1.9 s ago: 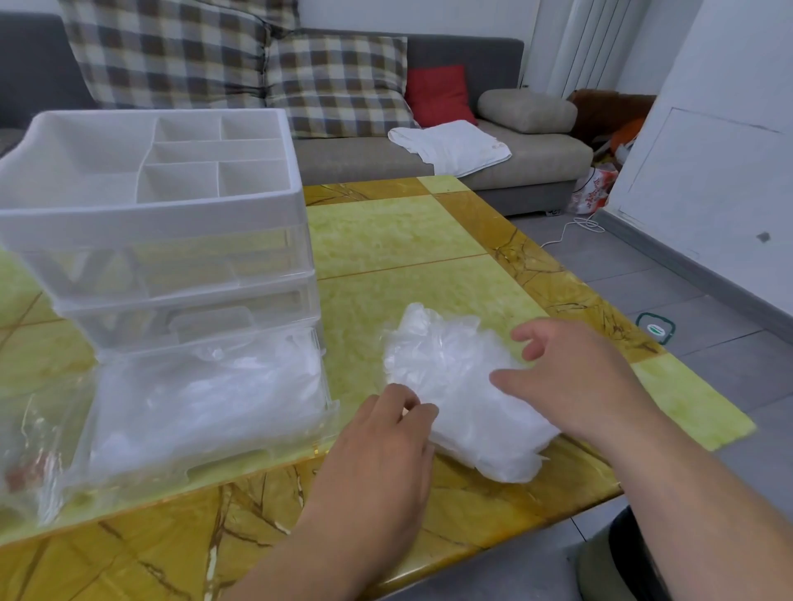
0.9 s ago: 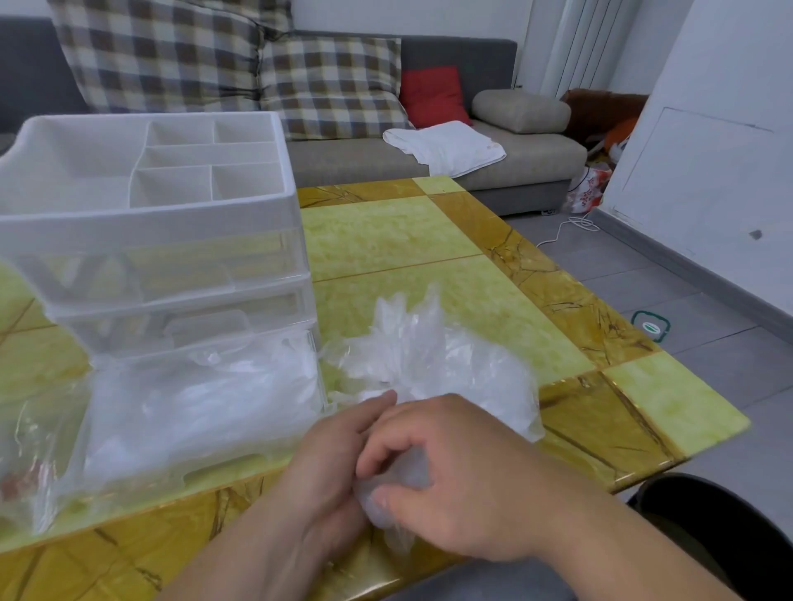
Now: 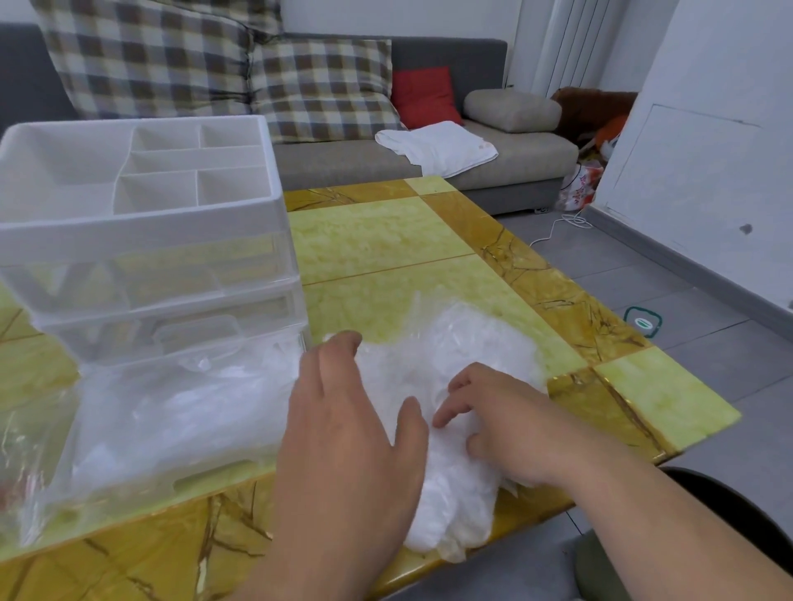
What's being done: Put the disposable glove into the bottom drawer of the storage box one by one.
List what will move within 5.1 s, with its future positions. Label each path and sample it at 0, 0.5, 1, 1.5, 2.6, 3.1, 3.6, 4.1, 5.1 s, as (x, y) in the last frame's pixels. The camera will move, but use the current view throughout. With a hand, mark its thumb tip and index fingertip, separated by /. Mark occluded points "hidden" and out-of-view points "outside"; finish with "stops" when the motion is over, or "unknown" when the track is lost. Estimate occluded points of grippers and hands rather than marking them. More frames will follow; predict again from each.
stack of clear disposable gloves: (452, 415) (435, 431) stops
clear disposable glove: hidden hidden hidden hidden (425, 402) (420, 401) (434, 403) (380, 419) (368, 402)
left hand: (417, 392)/(368, 323) (422, 448)/(412, 407) (423, 449)/(407, 407) (425, 452)/(418, 405) (417, 537)/(402, 484) (419, 537)/(400, 487) (427, 402)/(400, 365) (358, 365)/(365, 359) (307, 351)/(316, 350)
right hand: (475, 428)/(425, 420) (489, 405)/(451, 415) (482, 378)/(463, 355) (478, 337)/(472, 338) (414, 374)/(440, 365) (442, 345)/(456, 368) (433, 349)/(423, 297) (406, 375)/(375, 317) (423, 264)/(427, 269)

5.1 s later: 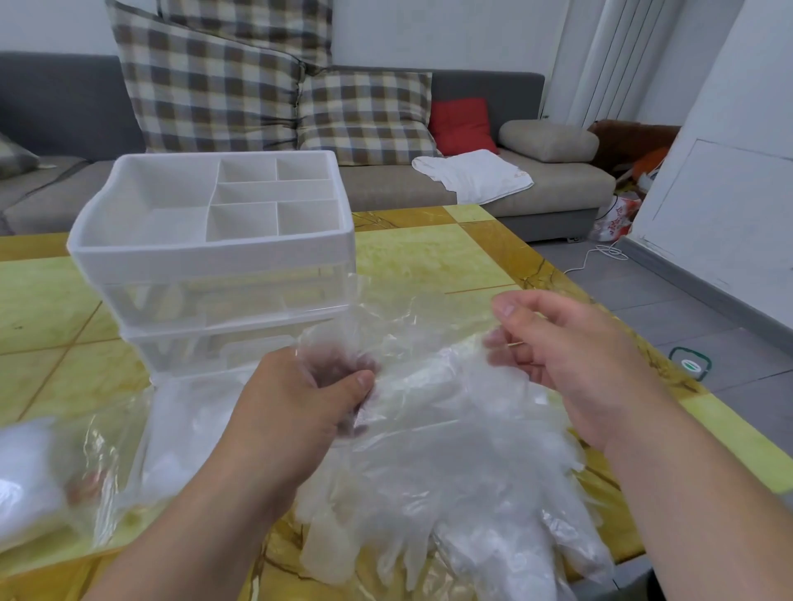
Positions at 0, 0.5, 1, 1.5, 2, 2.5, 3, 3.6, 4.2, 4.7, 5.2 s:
clear disposable glove: (428, 434) (420, 433) (423, 439) (418, 445) (430, 445) (425, 452) (427, 472) stops
left hand: (369, 378)/(380, 378) (356, 372)/(370, 370) (375, 385)/(387, 382) (400, 409)/(407, 397) (384, 420)/(393, 397) (392, 427)/(398, 391) (404, 430)/(410, 393) (411, 442)/(423, 395) (408, 428)/(416, 405) (404, 372)/(397, 330) (388, 371)/(369, 371)
right hand: (488, 301)/(487, 305) (503, 359)/(478, 332) (460, 341)/(473, 336) (466, 350)/(451, 349) (513, 291)/(494, 316) (459, 330)/(451, 342) (453, 385)/(427, 386) (458, 390)/(424, 384) (434, 433)/(428, 321) (453, 391)/(444, 354) (460, 357)/(440, 354)

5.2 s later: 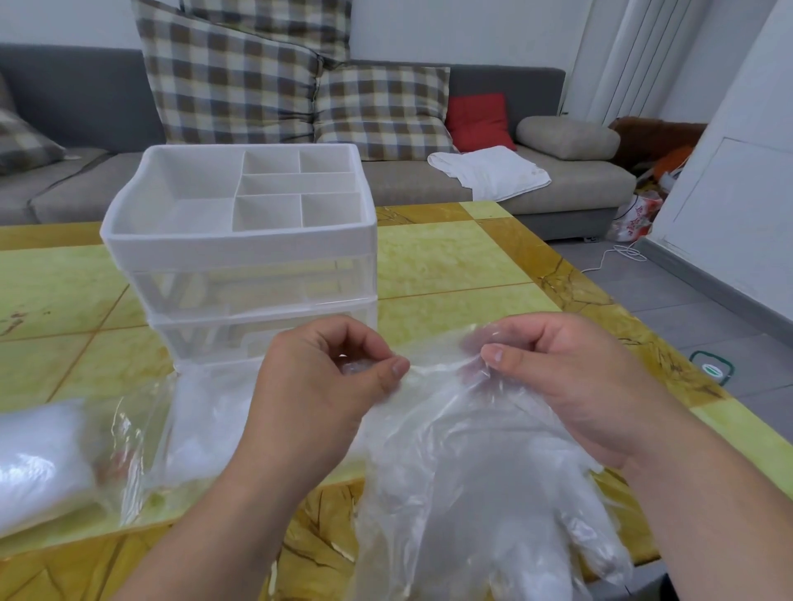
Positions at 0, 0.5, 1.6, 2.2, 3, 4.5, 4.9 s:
clear disposable glove: (446, 465) (445, 462) (452, 447) (447, 456) (346, 454) (509, 518) (504, 521)
left hand: (409, 365)/(391, 364) (396, 361)/(393, 342) (391, 305)/(364, 281) (432, 392)/(436, 400) (348, 400)/(349, 407) (488, 488)/(491, 475) (484, 481)/(487, 475)
right hand: (481, 353)/(462, 349) (490, 353)/(495, 361) (504, 382)/(485, 369) (485, 384)/(471, 377) (544, 359)/(569, 329) (508, 357)/(522, 337) (501, 357)/(501, 346)

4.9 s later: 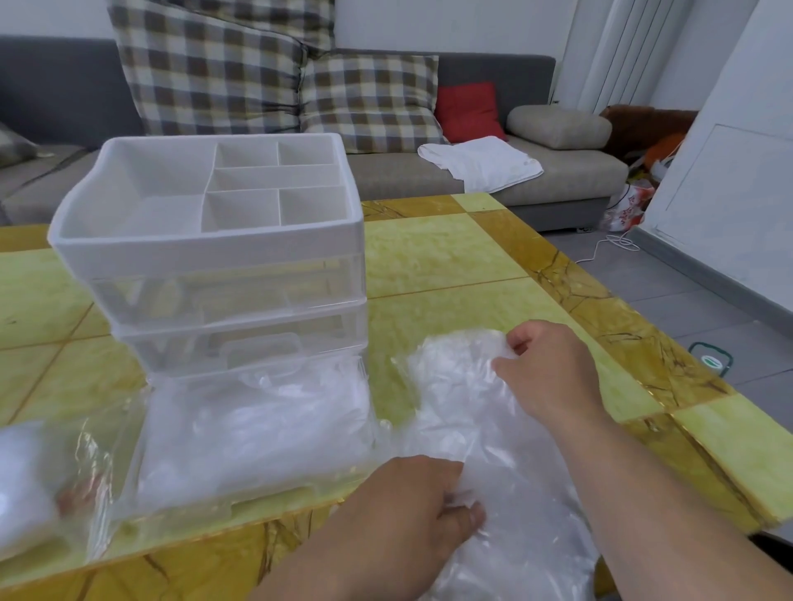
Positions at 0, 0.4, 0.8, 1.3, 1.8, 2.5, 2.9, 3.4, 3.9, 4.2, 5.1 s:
clear disposable glove: (508, 539) (495, 553) (452, 502) (466, 486) (465, 483) (478, 491) (470, 481) (468, 479) (467, 474) (467, 470) (450, 477)
clear disposable glove: (471, 397) (505, 409) (504, 402) (500, 420) (493, 410) (520, 438) (505, 413) (496, 412) (488, 413) (487, 415) hidden
left hand: (485, 496)/(488, 487) (489, 481)/(485, 484) (425, 387)/(442, 393) (417, 379)/(441, 394) (425, 366)/(437, 382) (447, 396)/(462, 415) (439, 375)/(448, 405) (444, 376)/(449, 402) (432, 400)/(450, 400) (415, 391)/(437, 399) (425, 403)/(401, 333)
right hand: (499, 357)/(499, 346) (502, 348)/(521, 354) (537, 352)/(521, 329) (517, 381)/(502, 351) (532, 408)/(515, 389) (536, 378)/(477, 346) (571, 391)/(559, 342) (502, 362)/(494, 365) (486, 366)/(474, 369) (515, 304)/(472, 353) (500, 388)/(481, 384)

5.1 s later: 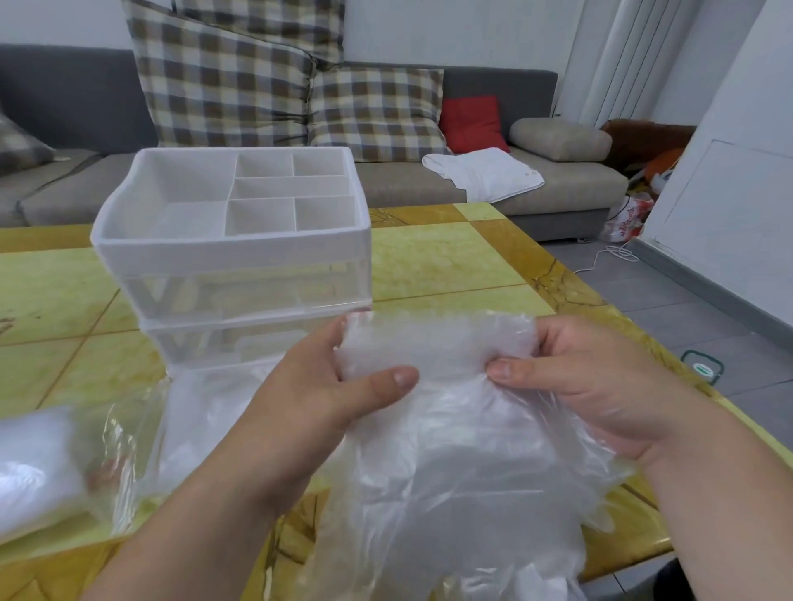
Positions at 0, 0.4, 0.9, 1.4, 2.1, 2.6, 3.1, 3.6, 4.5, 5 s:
clear disposable glove: (446, 459) (431, 463) (431, 492) (377, 467) (318, 406) (324, 252) (271, 365) (255, 377) (272, 385) (285, 406)
left hand: (424, 391)/(404, 330) (400, 364)/(388, 367) (422, 430)/(414, 323) (306, 387)/(320, 403) (213, 359)/(198, 390) (237, 282)/(223, 330) (213, 357)/(208, 396) (197, 386)/(185, 399) (252, 387)/(268, 388) (244, 418)/(290, 371)
right hand: (492, 379)/(475, 377) (467, 438)/(451, 405) (444, 427)/(437, 419) (461, 346)/(388, 363) (397, 351)/(388, 318) (258, 345)/(245, 306) (315, 390)/(301, 367) (301, 408)/(286, 405) (303, 413)/(274, 396) (340, 393)/(312, 396)

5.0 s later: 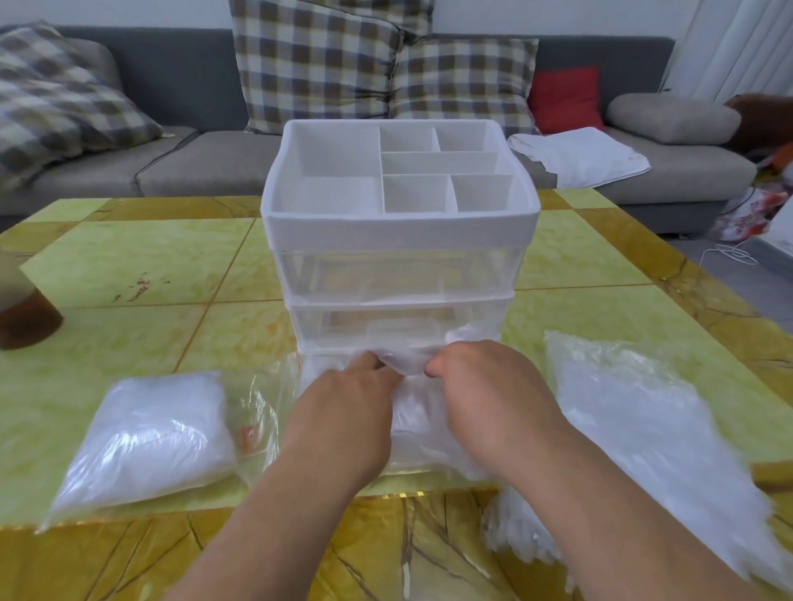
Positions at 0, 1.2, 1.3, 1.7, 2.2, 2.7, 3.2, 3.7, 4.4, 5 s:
clear disposable glove: (415, 397) (427, 403) (430, 404) (420, 404) (416, 404) (407, 407) (419, 403) (453, 410) stops
left hand: (368, 403)/(411, 359) (415, 425)/(408, 359) (416, 426)/(408, 362) (427, 427)/(410, 373) (414, 408)/(397, 366) (348, 409)/(370, 382) (389, 405)/(421, 356) (381, 375)/(412, 340) (592, 564)/(609, 540) (581, 571)/(606, 555)
right hand: (470, 389)/(439, 390) (466, 387)/(447, 373) (473, 362)/(470, 381) (460, 403)/(466, 409) (436, 410)/(431, 380) (450, 412)/(438, 375) (442, 403)/(428, 395) (517, 389)/(501, 382) (667, 392)/(678, 344) (655, 376)/(659, 387)

